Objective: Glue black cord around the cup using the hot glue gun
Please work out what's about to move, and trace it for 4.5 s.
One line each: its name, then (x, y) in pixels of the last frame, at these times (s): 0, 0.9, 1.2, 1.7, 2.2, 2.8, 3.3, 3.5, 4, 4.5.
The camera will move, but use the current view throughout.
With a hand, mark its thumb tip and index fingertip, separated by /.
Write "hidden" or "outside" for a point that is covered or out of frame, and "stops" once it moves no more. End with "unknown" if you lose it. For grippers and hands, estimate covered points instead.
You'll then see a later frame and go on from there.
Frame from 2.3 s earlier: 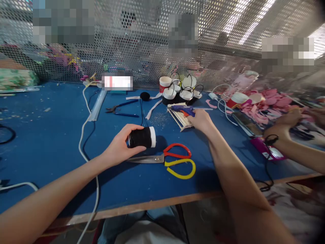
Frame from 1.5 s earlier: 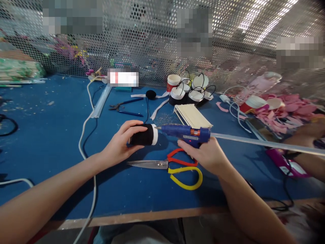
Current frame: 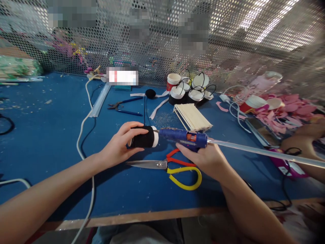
white cup wrapped in black cord: (144, 137) (140, 134) (142, 136) (145, 138) (145, 138) (143, 136) (141, 134) (141, 135) (143, 137) (147, 143)
blue hot glue gun: (185, 138) (182, 144) (185, 140) (186, 137) (188, 138) (188, 142) (195, 120) (199, 108) (197, 114) (200, 117)
black cord strand: (145, 112) (145, 112) (145, 112) (145, 112) (145, 112) (145, 112) (145, 112) (145, 112) (145, 112) (150, 119)
left hand: (142, 146)/(147, 132) (143, 141)/(140, 124) (144, 146)/(145, 128) (143, 148)/(148, 134) (143, 148)/(149, 134) (143, 146)/(146, 127) (143, 144)/(143, 126) (143, 144)/(143, 126) (144, 148)/(147, 130) (145, 154)/(151, 139)
right hand: (180, 146)/(178, 144) (179, 149)/(174, 151) (185, 147)/(176, 148) (181, 145)/(181, 148) (183, 144)/(182, 148) (185, 149)/(178, 150) (189, 130)/(191, 131) (197, 113)/(200, 120) (182, 113)/(181, 118) (154, 118)/(145, 133)

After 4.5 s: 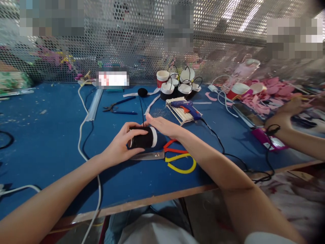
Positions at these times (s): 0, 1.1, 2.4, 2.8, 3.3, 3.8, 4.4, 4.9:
white cup wrapped in black cord: (143, 138) (145, 143) (147, 141) (147, 141) (147, 142) (144, 135) (143, 138) (148, 146)
black cord strand: (143, 115) (157, 116) (153, 120) (153, 120) (153, 120) (150, 116) (148, 113) (142, 114)
left hand: (143, 147)/(147, 133) (147, 151)/(145, 133) (147, 155)/(148, 131) (146, 155)/(147, 132) (147, 155)/(148, 132) (144, 147)/(144, 128) (146, 147)/(144, 128) (148, 156)/(147, 129)
right hand: (146, 114)/(141, 129) (152, 115)/(155, 120) (148, 124)/(155, 130) (148, 125)/(153, 130) (148, 125)/(155, 130) (156, 119)/(159, 132) (160, 126)/(157, 123) (145, 112)/(138, 126)

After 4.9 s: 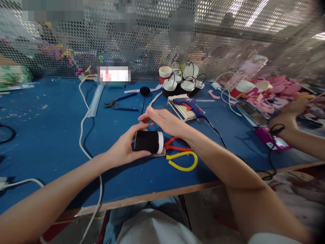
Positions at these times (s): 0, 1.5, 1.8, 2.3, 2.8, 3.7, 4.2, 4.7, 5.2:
white cup wrapped in black cord: (149, 142) (140, 127) (139, 127) (139, 127) (142, 129) (146, 133) (147, 133) (146, 132) (143, 130)
blue hot glue gun: (189, 106) (180, 117) (180, 126) (178, 128) (179, 127) (182, 125) (182, 124) (184, 126) (183, 129)
left hand: (149, 153)/(148, 125) (142, 137)/(142, 119) (142, 136)/(139, 117) (142, 137)/(141, 119) (141, 138)/(144, 122) (141, 139)/(148, 130) (141, 139)/(149, 132) (141, 139)/(147, 129) (143, 139)/(144, 122)
right hand: (147, 108)/(139, 122) (174, 128)/(173, 128) (177, 135)/(173, 135) (176, 135)/(173, 135) (176, 133)/(174, 136) (182, 129)/(178, 132) (185, 130)/(178, 131) (186, 132)/(178, 132) (184, 133)/(178, 138)

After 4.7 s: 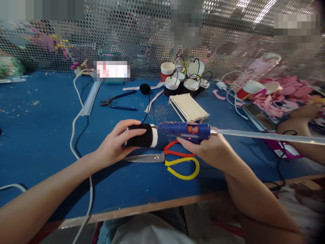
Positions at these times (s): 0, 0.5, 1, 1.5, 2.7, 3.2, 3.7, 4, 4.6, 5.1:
white cup wrapped in black cord: (143, 136) (139, 134) (139, 132) (143, 136) (139, 134) (138, 133) (140, 135) (145, 141) (144, 143) (146, 148)
blue hot glue gun: (186, 131) (186, 136) (185, 136) (184, 130) (186, 130) (194, 97) (190, 105) (194, 106) stops
black cord strand: (148, 109) (148, 109) (148, 109) (148, 109) (148, 109) (148, 109) (148, 109) (147, 113) (161, 113) (162, 115)
left hand: (137, 143)/(144, 132) (139, 143)/(141, 125) (139, 143)/(141, 124) (139, 145)/(145, 131) (140, 144)/(141, 123) (140, 142)/(139, 122) (140, 146)/(141, 123) (142, 151)/(144, 133) (141, 149)/(141, 132) (143, 155)/(142, 136)
right hand: (187, 137)/(178, 136) (185, 139)/(179, 144) (185, 141)/(179, 143) (184, 138)/(178, 136) (183, 138)/(178, 138) (191, 102)/(197, 110) (175, 104)/(173, 111) (144, 119)/(143, 136) (160, 109)/(162, 116) (158, 111)/(163, 119)

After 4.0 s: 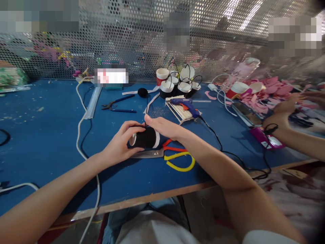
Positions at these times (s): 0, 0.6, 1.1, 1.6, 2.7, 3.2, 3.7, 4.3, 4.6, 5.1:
white cup wrapped in black cord: (145, 138) (144, 140) (146, 144) (148, 143) (148, 138) (143, 133) (144, 138) (147, 145) (143, 138) (141, 134)
blue hot glue gun: (186, 106) (186, 106) (186, 106) (186, 106) (186, 106) (186, 106) (186, 106) (186, 106) (185, 104) (188, 97)
black cord strand: (147, 113) (159, 112) (159, 114) (156, 116) (152, 114) (152, 111) (152, 111) (141, 116) (141, 110) (141, 110)
left hand: (143, 147)/(144, 131) (142, 145)/(141, 130) (145, 150)/(142, 134) (146, 154)/(145, 132) (144, 150)/(144, 132) (144, 146)/(140, 122) (146, 146)/(144, 129) (147, 155)/(149, 134) (145, 147)/(144, 128) (143, 143)/(142, 125)
right hand: (144, 118)/(143, 134) (157, 109)/(160, 115) (156, 111)/(160, 118) (150, 118)/(156, 125) (152, 115)/(157, 124) (155, 133)/(156, 137) (156, 119)/(146, 124) (142, 112)/(139, 126) (187, 98)/(186, 100) (188, 107)/(193, 99)

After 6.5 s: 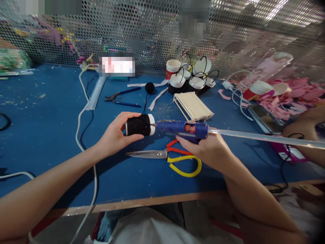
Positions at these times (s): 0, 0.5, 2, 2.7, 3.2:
left hand: (143, 136)/(141, 116) (143, 137)/(141, 117) (143, 139)/(146, 122) (144, 137)/(141, 118) (144, 140)/(144, 119)

